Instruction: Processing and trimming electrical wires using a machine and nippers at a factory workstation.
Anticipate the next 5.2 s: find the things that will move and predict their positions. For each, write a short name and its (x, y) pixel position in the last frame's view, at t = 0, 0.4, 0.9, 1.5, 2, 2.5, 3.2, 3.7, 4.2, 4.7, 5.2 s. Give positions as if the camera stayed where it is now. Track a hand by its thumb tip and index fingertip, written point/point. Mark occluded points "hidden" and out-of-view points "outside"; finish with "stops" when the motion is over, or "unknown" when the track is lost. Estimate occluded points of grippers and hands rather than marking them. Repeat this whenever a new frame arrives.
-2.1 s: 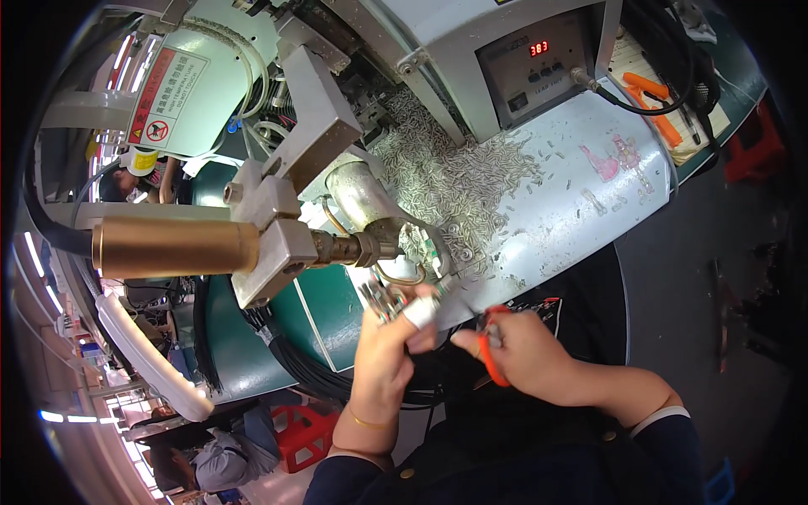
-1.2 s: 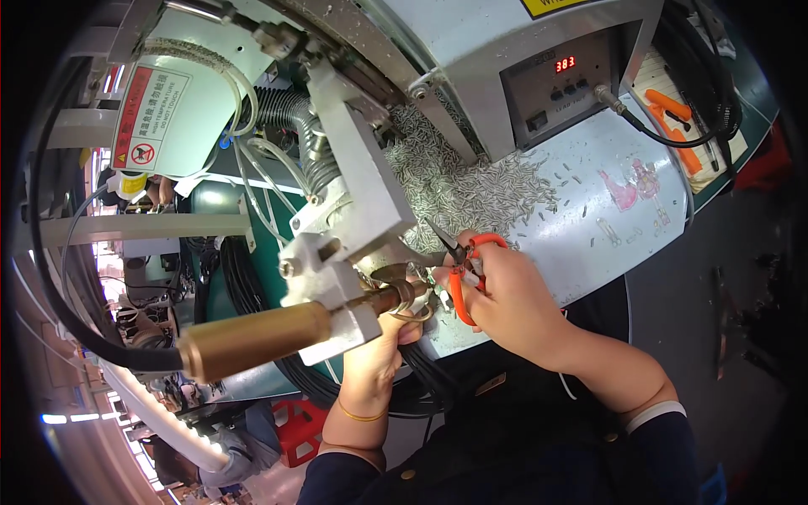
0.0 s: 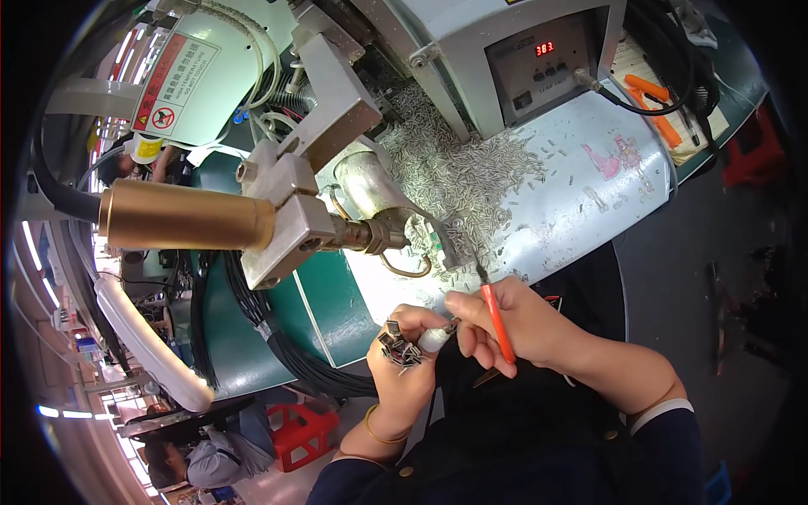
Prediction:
orange-handled scissors: (491, 307) (493, 354) (507, 329) (498, 322) (462, 232) (462, 237) (502, 313) (503, 299) (500, 356) (509, 321) (486, 340)
bundle of black cables with connectors: (400, 346) (388, 329) (386, 336) (376, 288) (403, 301) (405, 304) (395, 346) (447, 389) (394, 322) (397, 338) (383, 338)
left hand: (446, 332)/(432, 321) (435, 335)/(430, 326) (442, 340)/(433, 322) (422, 290)/(423, 280) (410, 263)/(412, 253) (413, 268)/(412, 261) (445, 329)/(443, 319) (451, 352)/(460, 342) (437, 323)/(434, 310) (451, 324)/(438, 311) (440, 324)/(429, 315)
right hand: (452, 305)/(470, 343) (470, 326)/(468, 314) (458, 329)/(466, 320) (462, 330)/(494, 339) (444, 244)/(464, 244) (442, 249)/(458, 237) (467, 320)/(471, 306) (466, 318)/(487, 340) (483, 321)/(462, 304) (470, 324)/(472, 315) (465, 348)/(504, 343)

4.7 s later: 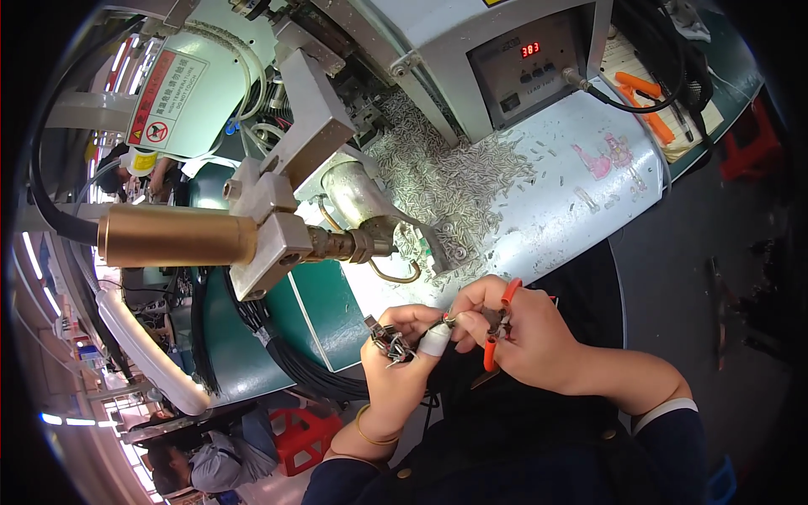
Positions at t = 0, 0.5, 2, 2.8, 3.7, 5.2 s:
orange-handled scissors: (500, 323) (479, 342) (474, 281) (504, 315) (466, 239) (630, 271)
bundle of black cables with connectors: (390, 342) (376, 342) (367, 296) (373, 346) (377, 281) (370, 333)
left hand: (443, 327)/(430, 315) (432, 327)/(421, 319) (413, 302)/(411, 288) (429, 342)/(422, 329) (410, 264)/(406, 256) (419, 324)/(420, 299)
right hand: (462, 327)/(464, 318) (459, 350)/(497, 345) (445, 289)/(460, 290) (455, 310)/(456, 310) (447, 238)/(460, 241) (568, 229)/(565, 231)

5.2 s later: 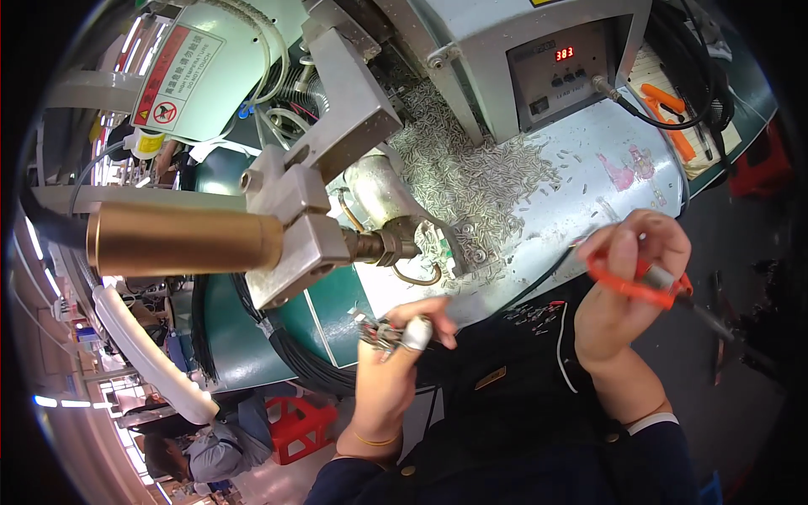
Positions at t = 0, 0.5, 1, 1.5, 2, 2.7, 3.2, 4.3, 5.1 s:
orange-handled scissors: (650, 288) (521, 319) (517, 334) (489, 369) (495, 360) (489, 347) (488, 244) (515, 288) (514, 341)
bundle of black cables with connectors: (381, 335) (421, 352) (426, 362) (402, 328) (404, 355) (382, 345) (396, 279) (378, 304) (445, 335)
left hand: (432, 327)/(434, 301) (467, 346)/(477, 332) (469, 357)/(466, 339) (443, 344)/(435, 328) (452, 342)/(444, 328) (443, 335)/(437, 326) (423, 264)/(419, 254) (431, 305)/(432, 291) (474, 340)/(467, 317)
right hand: (592, 241)/(589, 243) (485, 327)/(480, 315) (477, 330)/(497, 327) (463, 343)/(471, 332) (480, 341)/(473, 325) (466, 360)/(507, 355) (462, 256)/(478, 262) (483, 282)/(489, 284) (476, 334)/(477, 322)

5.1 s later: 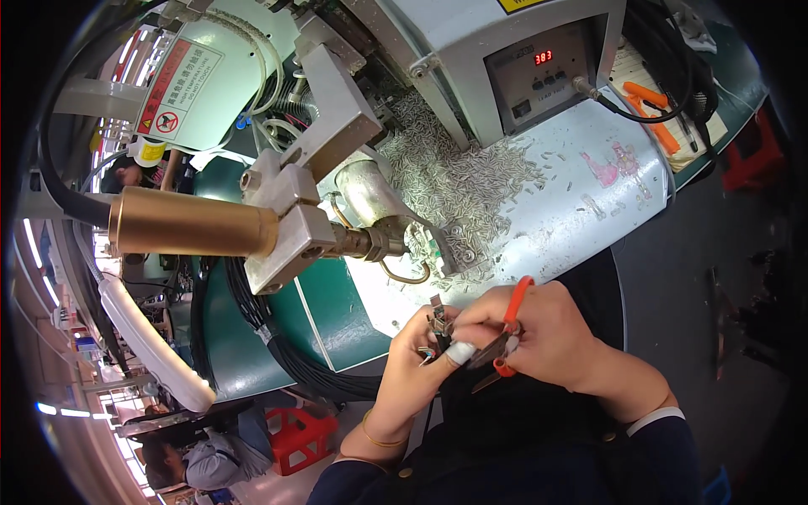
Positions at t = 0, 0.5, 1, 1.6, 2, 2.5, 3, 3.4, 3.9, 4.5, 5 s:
orange-handled scissors: (505, 336) (512, 315) (503, 311) (492, 360) (504, 343) (484, 347) (483, 356) (505, 296) (458, 241) (466, 248) (508, 297)
bundle of black cables with connectors: (438, 333) (425, 335) (404, 339) (391, 325) (399, 368) (371, 349) (377, 329) (383, 283) (400, 312) (401, 314) (377, 333)
left hand: (466, 338)/(459, 316) (466, 358)/(462, 335) (448, 338)/(439, 323) (439, 337)/(434, 328) (447, 341)/(433, 331) (436, 345)/(424, 332) (436, 329)/(426, 321) (414, 271)/(414, 264) (405, 273)/(408, 258) (414, 278)/(409, 269) (421, 341)/(433, 316)
right hand: (467, 331)/(468, 319) (476, 324)/(483, 326) (464, 314)/(481, 352) (475, 336)/(465, 317) (472, 345)/(465, 328) (462, 362)/(494, 345) (454, 369)/(497, 371) (464, 302)/(487, 333) (441, 256)/(449, 251) (444, 261)/(456, 264) (465, 300)/(473, 313)

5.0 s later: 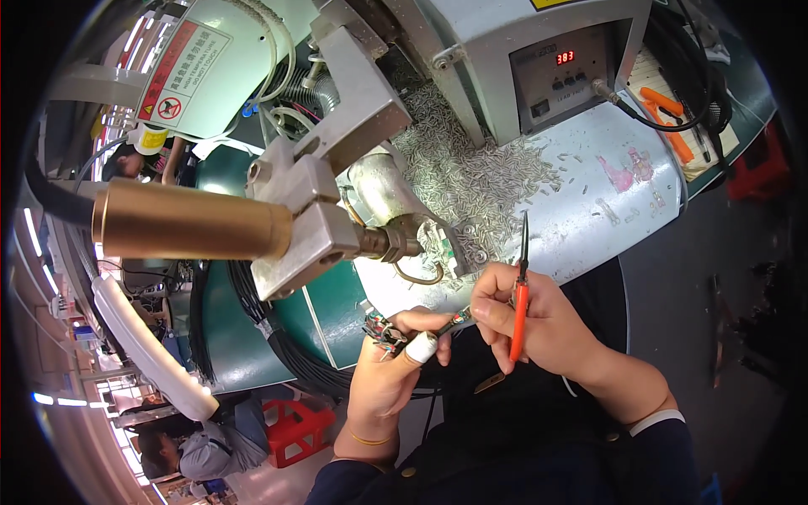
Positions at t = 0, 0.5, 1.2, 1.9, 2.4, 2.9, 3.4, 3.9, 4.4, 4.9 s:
orange-handled scissors: (521, 300) (513, 334) (502, 323) (507, 324) (495, 348) (489, 350) (473, 230) (473, 240) (535, 274) (515, 319)
bundle of black cables with connectors: (385, 333) (440, 366) (406, 356) (406, 355) (387, 347) (388, 326) (410, 314) (410, 319) (383, 318) (433, 341)
left hand: (430, 343)/(443, 316) (477, 361)/(484, 342) (451, 343)/(443, 335) (457, 336)/(449, 325) (448, 340)/(440, 328) (447, 325)/(441, 314) (422, 268)/(421, 254) (424, 273)/(414, 265) (438, 316)/(435, 298) (459, 341)/(449, 321)
right hand: (478, 302)/(484, 316) (470, 337)/(464, 319) (469, 351)/(467, 338) (470, 333)/(474, 323) (470, 368)/(503, 354) (468, 364)/(502, 364) (452, 248)/(468, 254) (453, 253)/(466, 251) (493, 280)/(496, 269) (479, 328)/(491, 327)

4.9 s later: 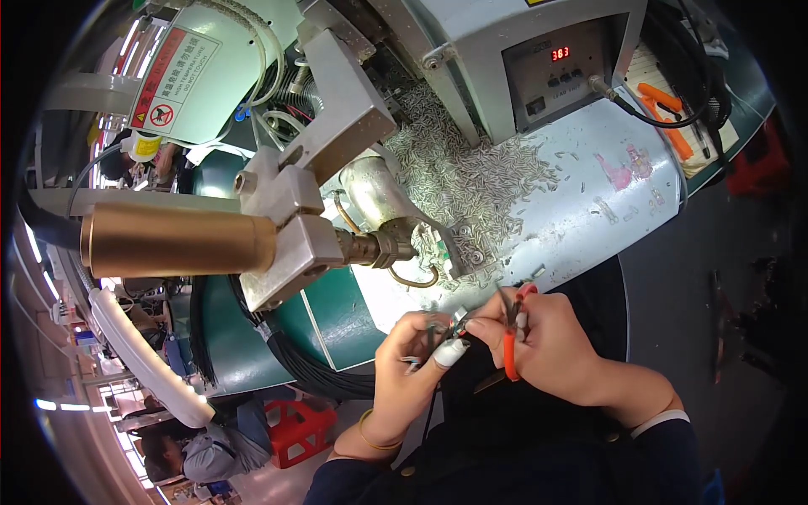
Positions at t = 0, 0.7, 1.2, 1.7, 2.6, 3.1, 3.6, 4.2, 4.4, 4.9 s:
orange-handled scissors: (511, 321) (487, 365) (496, 362) (505, 349) (480, 244) (464, 248) (503, 293) (491, 323) (487, 334) (498, 343)
bundle of black cables with connectors: (429, 343) (411, 326) (398, 346) (396, 345) (400, 286) (408, 324) (394, 310) (424, 382) (400, 340) (399, 364)
left hand: (455, 343)/(446, 323) (437, 347)/(436, 330) (445, 346)/(435, 334) (446, 345)/(437, 331) (420, 267)/(420, 256) (419, 275)/(411, 267) (416, 299)/(420, 290) (443, 344)/(441, 332) (442, 338)/(431, 318) (447, 344)/(436, 333)
right hand: (475, 329)/(488, 328) (461, 343)/(462, 329) (474, 344)/(471, 322) (468, 342)/(475, 337) (455, 254)/(471, 253) (450, 260)/(463, 245) (470, 295)/(486, 292) (455, 334)/(476, 351) (454, 337)/(464, 336) (466, 344)/(465, 335)

